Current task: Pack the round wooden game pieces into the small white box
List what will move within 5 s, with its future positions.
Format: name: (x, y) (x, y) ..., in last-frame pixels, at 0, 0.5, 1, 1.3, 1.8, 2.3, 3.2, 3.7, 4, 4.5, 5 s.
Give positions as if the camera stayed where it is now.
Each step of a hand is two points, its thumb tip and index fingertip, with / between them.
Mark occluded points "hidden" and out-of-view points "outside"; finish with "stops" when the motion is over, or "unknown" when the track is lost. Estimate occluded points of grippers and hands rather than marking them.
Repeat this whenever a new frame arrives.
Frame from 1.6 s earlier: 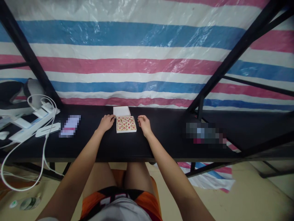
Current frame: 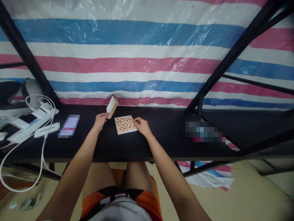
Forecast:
small white box of game pieces: (125, 125) (125, 124) (125, 124) (125, 126) (125, 126) (125, 126) (126, 132) hidden hidden hidden hidden
printed box lid with white interior: (112, 107) (113, 105) (119, 112) (123, 108) (125, 114) (128, 115) (125, 122) (125, 124) (125, 123) (126, 119) (126, 117)
left hand: (109, 115)/(110, 114) (108, 114)/(109, 110) (111, 110)/(110, 108) (118, 115)/(111, 104) (115, 114)/(117, 114) (116, 118)/(118, 108) (118, 118)/(118, 118) (121, 124)/(118, 119) (121, 122)/(117, 123) (122, 119)/(119, 114) (122, 121)/(120, 115)
right hand: (134, 122)/(133, 122) (134, 122)/(133, 123) (134, 117)/(132, 119) (133, 118)/(131, 115) (133, 119)/(133, 119) (137, 121)/(136, 110) (133, 121)/(131, 116) (131, 123)/(129, 121) (131, 121)/(132, 124) (130, 121)/(133, 117) (131, 120)/(133, 116)

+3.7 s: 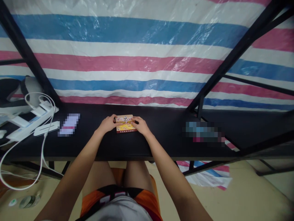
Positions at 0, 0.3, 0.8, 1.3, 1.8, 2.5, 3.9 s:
printed box lid with white interior: (125, 123) (125, 122) (126, 118) (126, 117) (129, 121) (126, 117) (126, 112)
left hand: (122, 124)/(118, 119) (121, 121)/(117, 123) (122, 118)/(119, 113) (123, 120)/(120, 115) (119, 119)/(121, 116) (123, 117)/(121, 115) (121, 117)/(118, 114)
right hand: (131, 123)/(130, 120) (131, 120)/(132, 123) (131, 121)/(134, 116) (132, 119)/(134, 115) (135, 116)/(132, 118) (132, 120)/(132, 115) (136, 115)/(136, 113)

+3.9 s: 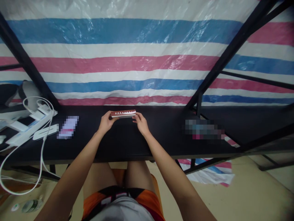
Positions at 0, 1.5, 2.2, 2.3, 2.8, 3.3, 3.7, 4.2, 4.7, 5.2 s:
printed box lid with white interior: (124, 113) (125, 118) (124, 113) (123, 113) (128, 107) (147, 104) (142, 104) (141, 111) (140, 110) (138, 110)
left hand: (119, 117)/(116, 115) (120, 119)/(116, 117) (118, 115)/(117, 113) (118, 115)/(118, 112) (120, 115)/(120, 110) (117, 117)/(118, 114) stops
right hand: (134, 115)/(134, 113) (130, 120)/(132, 113) (130, 114)/(131, 110) (130, 113)/(131, 109) (135, 109)/(139, 102) (157, 106)/(156, 105) (141, 110)/(142, 105) (144, 115)/(143, 113) stops

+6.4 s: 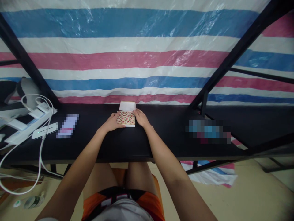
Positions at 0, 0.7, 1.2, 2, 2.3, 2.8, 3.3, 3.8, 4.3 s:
round wooden game piece: hidden hidden hidden hidden hidden hidden (136, 118) (143, 117) (145, 113)
left hand: (125, 127)/(121, 110) (127, 126)/(121, 111) (126, 120)/(122, 111) (125, 123)/(122, 112) (124, 127)/(122, 113) stops
right hand: (134, 110)/(132, 110) (136, 112)/(134, 115) (136, 113)/(135, 111) (133, 110)/(131, 110) (135, 115)/(134, 113) (133, 122)/(133, 120) (137, 119)/(136, 116) (143, 116)/(141, 117) (143, 118)/(141, 113)

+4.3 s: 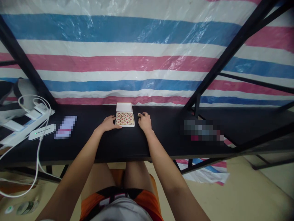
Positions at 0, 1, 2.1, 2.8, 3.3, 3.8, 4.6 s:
round wooden game piece: (143, 114) (135, 114) stops
round wooden game piece: hidden hidden hidden (144, 117) (142, 114) (139, 113) (138, 113)
right hand: (141, 119)/(139, 114) (137, 116)/(134, 113) (131, 122)/(129, 120) (145, 117)/(143, 116) (142, 119)/(140, 114) (139, 119)/(137, 114) (131, 120)/(129, 119)

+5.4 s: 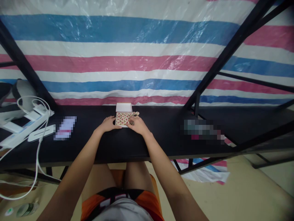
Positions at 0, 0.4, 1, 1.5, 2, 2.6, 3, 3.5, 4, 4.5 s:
round wooden game piece: hidden (131, 119) (142, 117) (143, 114) stops
round wooden game piece: hidden hidden hidden hidden hidden hidden hidden (129, 119) (145, 116) (146, 113)
right hand: (127, 124)/(128, 123) (131, 120)/(131, 119) (143, 118)/(141, 117) (143, 118)/(143, 115) (142, 118)/(141, 114) (138, 117)/(136, 114) (127, 121)/(126, 121) (129, 120)/(129, 120) (145, 117)/(144, 115) (145, 119)/(145, 112)

